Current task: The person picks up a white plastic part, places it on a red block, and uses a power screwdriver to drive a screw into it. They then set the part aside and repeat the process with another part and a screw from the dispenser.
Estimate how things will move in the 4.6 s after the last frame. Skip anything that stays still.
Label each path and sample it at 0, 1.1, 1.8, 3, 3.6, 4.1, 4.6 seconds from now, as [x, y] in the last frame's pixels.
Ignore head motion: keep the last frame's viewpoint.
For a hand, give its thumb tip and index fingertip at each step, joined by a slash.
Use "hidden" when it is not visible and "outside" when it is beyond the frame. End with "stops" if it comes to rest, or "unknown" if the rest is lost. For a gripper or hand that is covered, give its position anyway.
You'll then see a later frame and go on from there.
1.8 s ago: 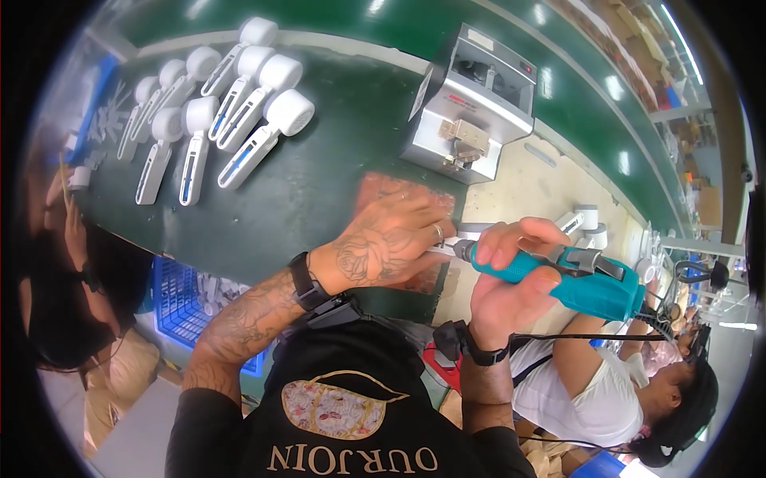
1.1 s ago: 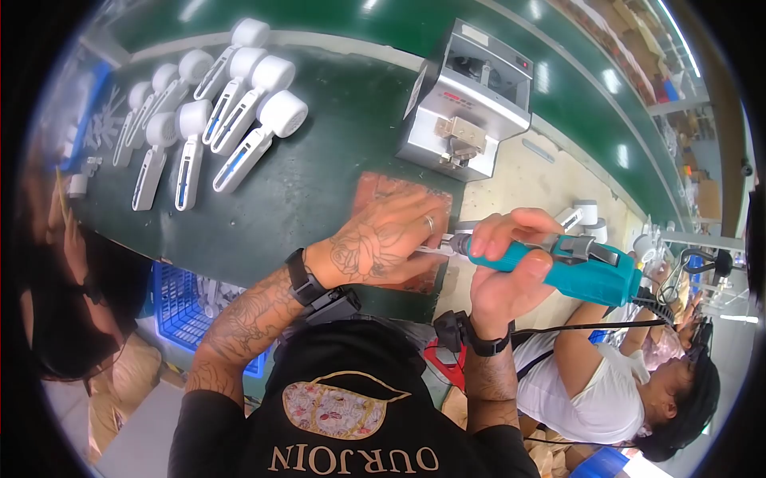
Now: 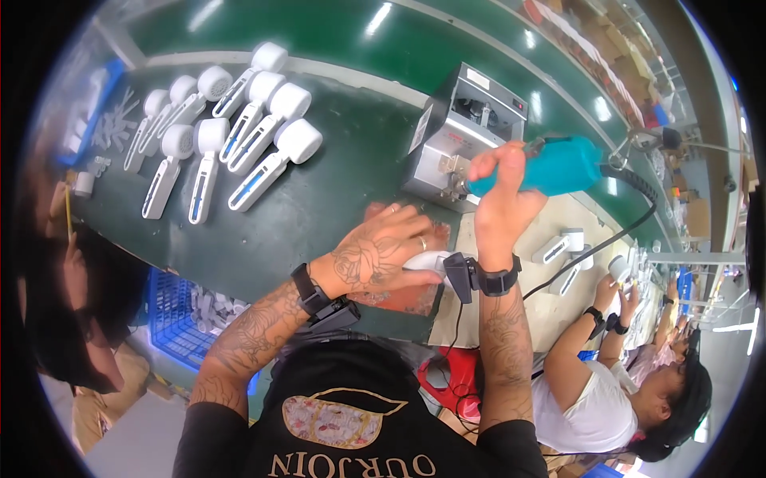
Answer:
teal power screwdriver: [545, 170] [532, 228] [535, 174] [530, 256] [555, 333] [548, 333] [548, 328]
white plastic part with round head: [431, 263] [441, 254] [437, 252] [438, 252] [331, 160] [279, 126] [263, 118]
white plastic part with round head: [276, 161] [276, 161] [276, 161] [276, 161] [276, 161] [276, 161] [216, 123]
left hand: [433, 278]/[440, 242] [435, 267]/[439, 233] [429, 262]/[438, 234] [427, 261]/[440, 235] [330, 182]/[325, 161] [278, 146]/[268, 130] [259, 139]/[246, 122]
right hand: [513, 146]/[494, 148] [499, 215]/[486, 216] [510, 156]/[493, 158] [500, 250]/[487, 244] [573, 346]/[542, 311] [551, 337]/[529, 311] [548, 335]/[527, 307]

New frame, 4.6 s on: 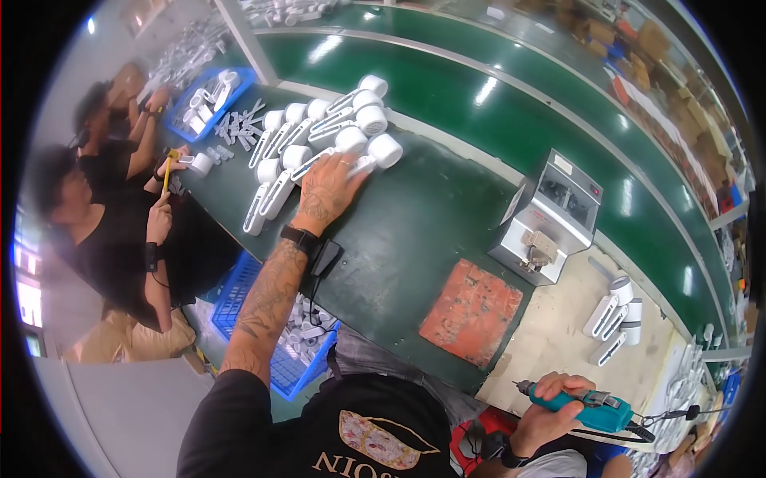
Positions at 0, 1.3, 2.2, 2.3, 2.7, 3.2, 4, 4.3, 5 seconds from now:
teal power screwdriver: [582, 406] [587, 419] [604, 235] [601, 235] [597, 293] [589, 290] [601, 239] [596, 311] [581, 312]
white plastic part with round head: [608, 306] [611, 310] [505, 307] [505, 305] [510, 308] [507, 307] [505, 304] stops
left hand: [365, 176]/[356, 159] [593, 317]/[593, 299] [498, 321]/[514, 299] [497, 320]/[514, 298] [497, 321]/[514, 297] [495, 321]/[511, 296] [495, 317]/[515, 298] stops
right hand: [579, 410]/[568, 382] [574, 419]/[574, 390] [579, 214]/[570, 216] [574, 215]/[565, 219] [574, 276]/[565, 267] [564, 275]/[555, 279] [574, 219]/[567, 220] [576, 291]/[565, 278] [559, 302]/[553, 298]

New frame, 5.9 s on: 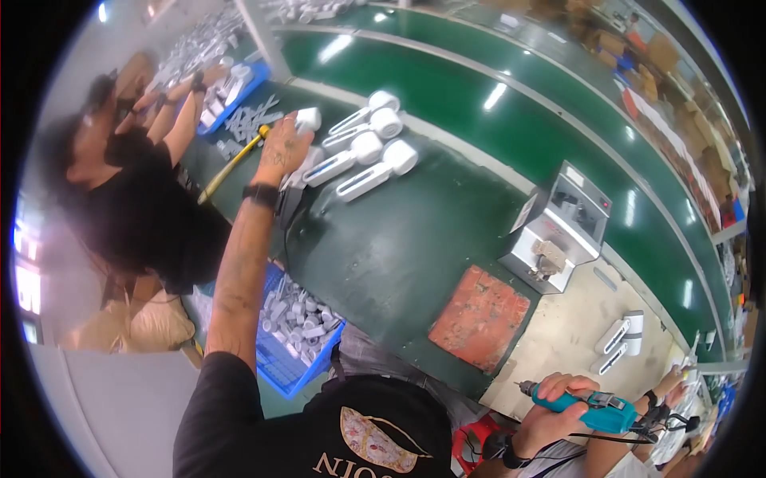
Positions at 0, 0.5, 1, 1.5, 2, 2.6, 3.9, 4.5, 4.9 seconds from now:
teal power screwdriver: [584, 406] [581, 429] [582, 410] [620, 372] [609, 252] [600, 310] [609, 291] [589, 336] [586, 337]
white plastic part with round head: [303, 123] [372, 135] [372, 135] hidden hidden hidden hidden hidden hidden
white plastic part with round head: [621, 331] [621, 331] [611, 330] [525, 330] [508, 320] [517, 323] stops
left hand: [308, 130]/[296, 113] [608, 345]/[610, 323] [601, 336]/[598, 322] [509, 328]/[518, 312] [503, 333]/[521, 308] [502, 332]/[521, 306] [505, 325]/[522, 302] stops
right hand: [583, 410]/[572, 384] [566, 427]/[569, 396] [570, 400]/[571, 381] [618, 365]/[603, 334] [592, 233]/[581, 231] [585, 297]/[573, 281] [593, 270]/[580, 262] [573, 324]/[565, 312] [570, 330]/[561, 322]

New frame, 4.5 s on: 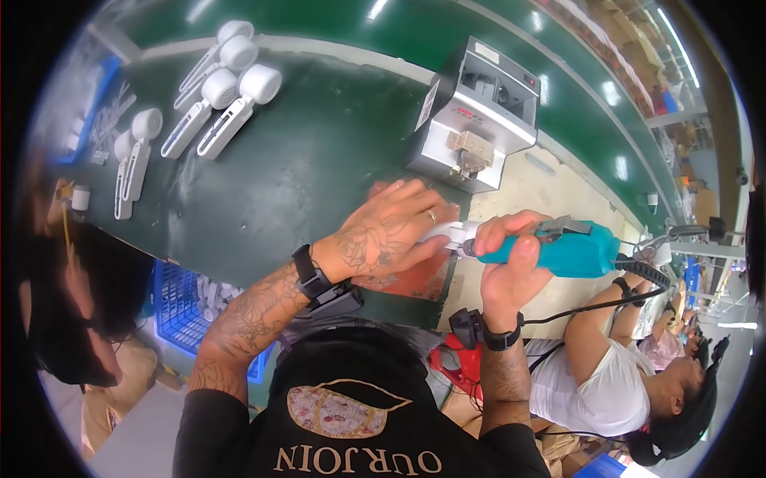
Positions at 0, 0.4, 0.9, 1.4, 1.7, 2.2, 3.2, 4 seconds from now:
teal power screwdriver: [551, 249] [546, 247] [574, 309] [571, 315] [570, 318] [567, 326] [574, 154] [560, 215]
white plastic part with round head: [450, 234] [450, 236] [448, 282] [154, 92] [159, 101] stops
white plastic part with round head: [575, 246] [575, 246] [575, 246] [575, 246] [575, 246] [573, 221] [452, 235] [455, 234]
left hand: [438, 242]/[449, 215] [436, 243]/[450, 218] [414, 285]/[430, 269] [168, 95]/[161, 81] [499, 167]/[500, 154] [563, 232]/[553, 212] [442, 248]/[451, 217] [441, 248]/[450, 216]
right hand: [528, 239]/[511, 219] [524, 244]/[509, 230] [599, 325]/[562, 281] [576, 324]/[546, 292] [561, 324]/[540, 287] [555, 327]/[544, 293] [554, 132]/[528, 118] [538, 204]/[515, 180]

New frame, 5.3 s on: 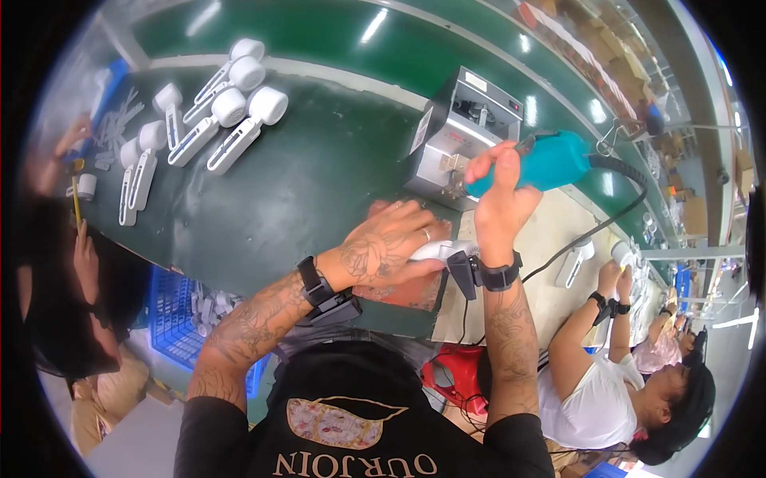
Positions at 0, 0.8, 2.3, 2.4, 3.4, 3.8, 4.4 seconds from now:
teal power screwdriver: [535, 166] [532, 261] [551, 316] [552, 319] [552, 318] [532, 304] [567, 209]
white plastic part with round head: [442, 251] [441, 250] [146, 119] stops
white plastic part with round head: [576, 262] [576, 262] [576, 262] [576, 262] [532, 246] [451, 261] [446, 259]
left hand: [436, 266]/[446, 236] [429, 258]/[442, 232] [229, 95]/[220, 72] [271, 101]/[265, 78] [513, 258]/[515, 243] [423, 270]/[439, 250] [431, 260]/[431, 238]
right hand: [508, 150]/[494, 150] [507, 257]/[493, 240] [548, 321]/[530, 283] [548, 322]/[531, 283] [538, 313]/[529, 282] [512, 308]/[496, 267] [561, 198]/[529, 166]

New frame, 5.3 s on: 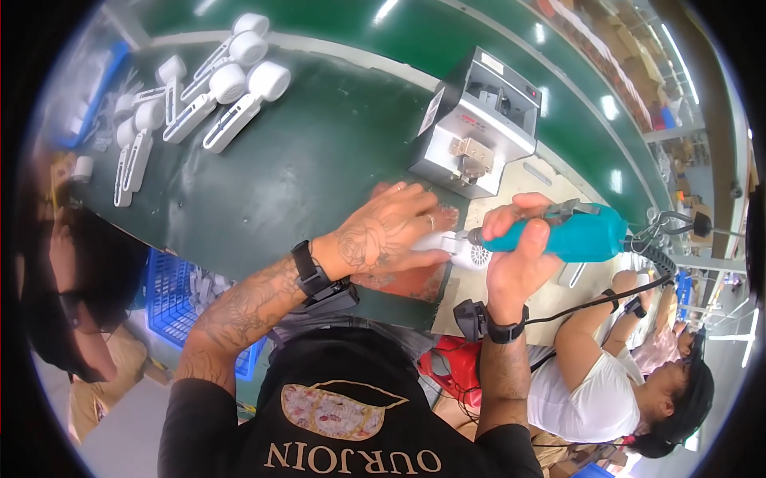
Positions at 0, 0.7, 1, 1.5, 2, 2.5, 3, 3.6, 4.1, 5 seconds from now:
teal power screwdriver: [558, 234] [542, 226] [571, 181] [562, 195] [545, 261] [543, 257] [578, 341] [552, 333] [555, 358] [545, 303]
white plastic part with round head: [451, 246] [448, 245] [451, 250] [447, 251] [446, 249] [449, 247] [246, 120] hidden hidden hidden
white plastic part with round head: hidden hidden hidden hidden hidden hidden hidden hidden [524, 232] [462, 254]
left hand: [438, 258]/[446, 222] [440, 258]/[439, 223] [434, 255]/[444, 221] [430, 247]/[433, 228] [432, 249]/[446, 221] [429, 248]/[440, 223] [245, 157]/[231, 134] [247, 68]/[248, 16] [527, 246]/[519, 222] [443, 262]/[461, 238]
right hand: [540, 221]/[519, 196] [513, 216]/[497, 211] [545, 159]/[524, 147] [538, 173]/[516, 166] [522, 254]/[504, 227] [515, 252]/[500, 238] [592, 363]/[570, 316] [532, 332]/[524, 298] [538, 362]/[529, 324] [521, 298]/[509, 270]

